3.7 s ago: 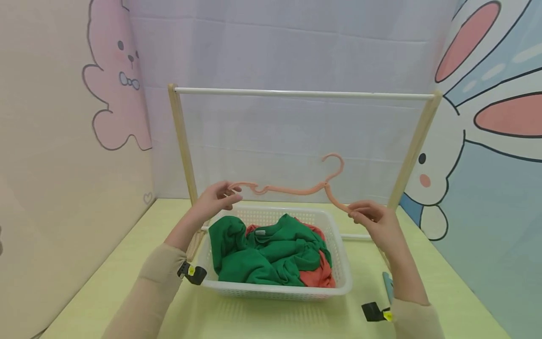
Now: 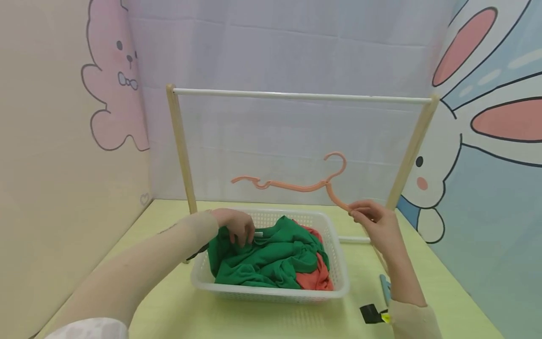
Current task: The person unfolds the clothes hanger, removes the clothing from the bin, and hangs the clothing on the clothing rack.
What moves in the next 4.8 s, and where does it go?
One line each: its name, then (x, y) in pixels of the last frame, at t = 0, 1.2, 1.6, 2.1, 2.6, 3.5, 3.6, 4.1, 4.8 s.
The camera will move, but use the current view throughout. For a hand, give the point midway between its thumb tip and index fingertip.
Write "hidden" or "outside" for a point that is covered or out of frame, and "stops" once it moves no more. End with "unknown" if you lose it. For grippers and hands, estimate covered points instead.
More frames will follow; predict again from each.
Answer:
peach plastic folding hanger: (327, 184) (329, 182) (329, 182) (329, 183) (332, 183) (325, 184) (324, 184) (317, 183) (298, 186)
green T-shirt: (268, 256) (266, 255) (266, 255) (263, 252) (258, 246) stops
left hand: (244, 245) (248, 228) (239, 232) (232, 216) (230, 193) (231, 191) (232, 191) (243, 194) (262, 195)
right hand: (347, 209) (349, 210) (349, 210) (350, 211) (354, 212) (348, 209) (347, 208) (340, 206) (325, 207)

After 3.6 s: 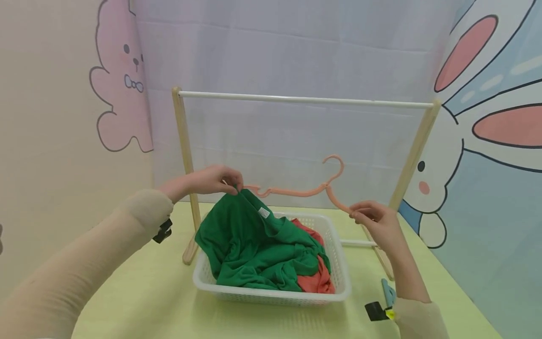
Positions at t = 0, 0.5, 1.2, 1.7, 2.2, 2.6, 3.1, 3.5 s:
peach plastic folding hanger: (327, 186) (319, 186) (301, 189) (299, 188) (303, 188) (301, 188) (294, 187) (301, 183)
left hand: (236, 193) (246, 196) (265, 197) (272, 194) (248, 198) (256, 189) (274, 181) (272, 189)
right hand: (349, 210) (343, 209) (327, 210) (324, 209) (329, 209) (326, 209) (318, 210) (324, 207)

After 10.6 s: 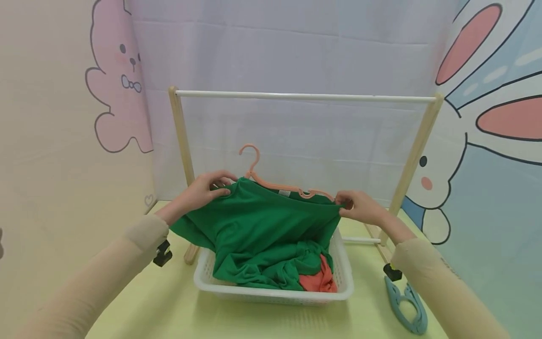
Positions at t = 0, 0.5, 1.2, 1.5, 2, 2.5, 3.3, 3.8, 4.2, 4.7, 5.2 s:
peach plastic folding hanger: (252, 174) (252, 175) (260, 177) (265, 176) (258, 171) (248, 165) (255, 158) (261, 162) (261, 159) (266, 161) (268, 162)
green T-shirt: (263, 233) (264, 232) (265, 233) (267, 232) (266, 231) (265, 229) (275, 221) (275, 224) stops
left hand: (231, 185) (233, 187) (240, 187) (243, 186) (237, 182) (229, 176) (236, 171) (241, 174) (243, 173) (246, 174) (248, 174)
right hand: (335, 210) (337, 206) (311, 192) (299, 188) (304, 187) (326, 194) (325, 151) (321, 161) (318, 170) (313, 169) (311, 172)

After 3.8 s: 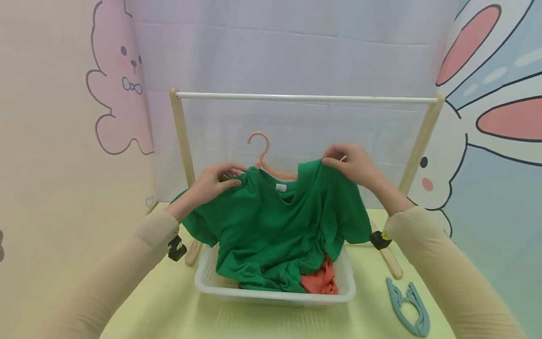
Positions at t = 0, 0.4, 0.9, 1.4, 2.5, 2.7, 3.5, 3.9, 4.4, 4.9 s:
peach plastic folding hanger: (261, 163) (261, 161) (266, 163) (268, 163) (266, 161) (264, 160) (279, 155) (290, 147) (292, 128) (297, 141)
green T-shirt: (275, 225) (275, 226) (277, 227) (278, 228) (277, 227) (277, 226) (281, 226) (284, 221) (288, 211) (291, 219)
left hand: (241, 175) (243, 174) (247, 175) (249, 175) (247, 174) (245, 173) (244, 173) (229, 165) (220, 156) (206, 155)
right hand: (321, 162) (318, 171) (314, 170) (311, 173) (315, 175) (319, 173) (322, 171) (332, 168) (340, 147) (342, 159)

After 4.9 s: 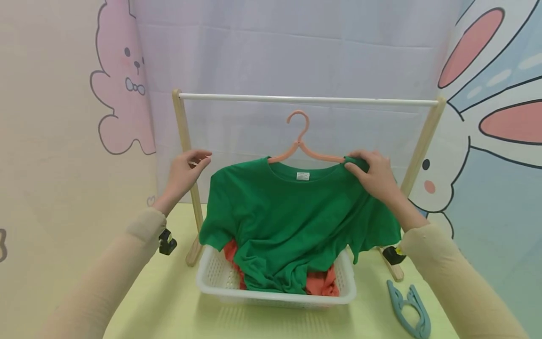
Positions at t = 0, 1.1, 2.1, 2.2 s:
peach plastic folding hanger: (299, 142) (297, 144) (301, 130) (301, 128)
left hand: (208, 156) (184, 146) (184, 152) (184, 152)
right hand: (344, 161) (343, 161) (347, 146) (348, 144)

